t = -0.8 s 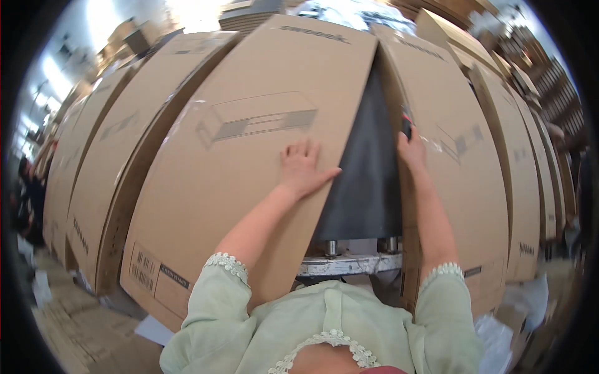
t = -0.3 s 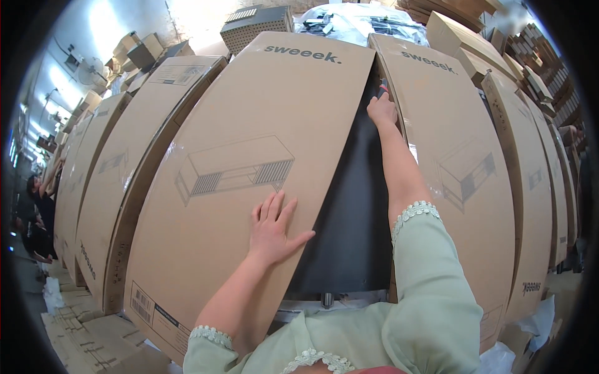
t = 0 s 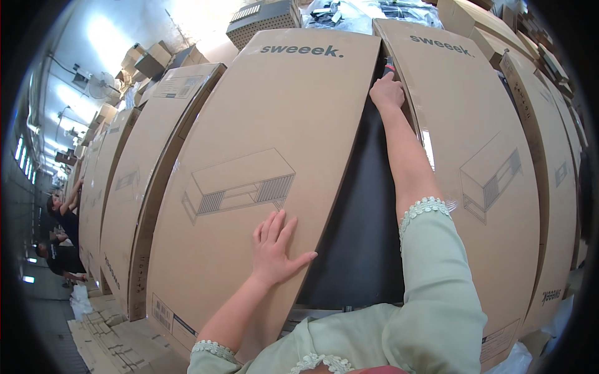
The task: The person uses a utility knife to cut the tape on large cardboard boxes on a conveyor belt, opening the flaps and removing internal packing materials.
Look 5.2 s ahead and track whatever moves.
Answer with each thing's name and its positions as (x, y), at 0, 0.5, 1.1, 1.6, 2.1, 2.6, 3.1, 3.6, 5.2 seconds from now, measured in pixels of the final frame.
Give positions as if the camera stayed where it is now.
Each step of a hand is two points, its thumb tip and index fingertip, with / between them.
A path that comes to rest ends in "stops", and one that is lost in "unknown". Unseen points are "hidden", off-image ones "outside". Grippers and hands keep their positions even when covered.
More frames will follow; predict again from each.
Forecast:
black and red utility knife: (388, 71) (399, 78) (422, 154) (421, 181) (409, 121) (405, 166) (389, 327) outside (406, 285)
large sweeek cardboard box: (473, 182) (473, 182) (473, 182) (473, 182) (473, 182) (473, 182) (473, 182) (473, 182) (462, 195)
left hand: (313, 254)/(293, 220) (306, 249)/(290, 219) (317, 236)/(299, 205) (315, 232)/(296, 201) (308, 235)/(289, 205) (295, 231)/(278, 202) (288, 228)/(274, 198) (342, 275)/(348, 258) (395, 296)/(406, 282)
right hand: (383, 84)/(393, 79) (389, 91)/(402, 87) (412, 168)/(430, 161) (409, 198)/(428, 185) (399, 132)/(412, 127) (390, 179)/(411, 176) (372, 334)/(397, 332) outside (387, 296)/(415, 277)

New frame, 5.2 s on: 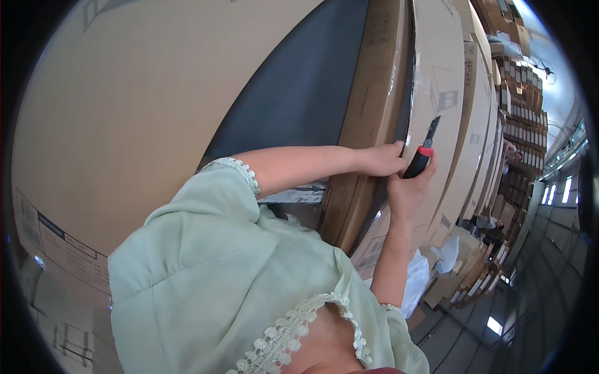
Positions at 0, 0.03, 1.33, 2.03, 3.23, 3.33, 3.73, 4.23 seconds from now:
black and red utility knife: (423, 156) (419, 154) (395, 141) hidden hidden hidden hidden hidden
large sweeek cardboard box: (421, 108) (423, 103) (409, 138) (386, 122) (341, 50) (341, 46) (343, 40) (348, 31)
left hand: (404, 167)/(401, 157) (402, 168)/(400, 158) (354, 128)/(347, 119) (351, 116)/(356, 117) (314, 127)/(313, 120) (315, 122)/(312, 116) (327, 111)/(323, 99) (308, 94)/(324, 90)
right hand: (398, 165)/(433, 152) (397, 164)/(436, 150) (367, 157)/(382, 147) (356, 69)/(392, 37) (345, 78)/(355, 79) (341, 78)/(352, 77) (330, 80)/(334, 73) (346, 81)/(344, 69)

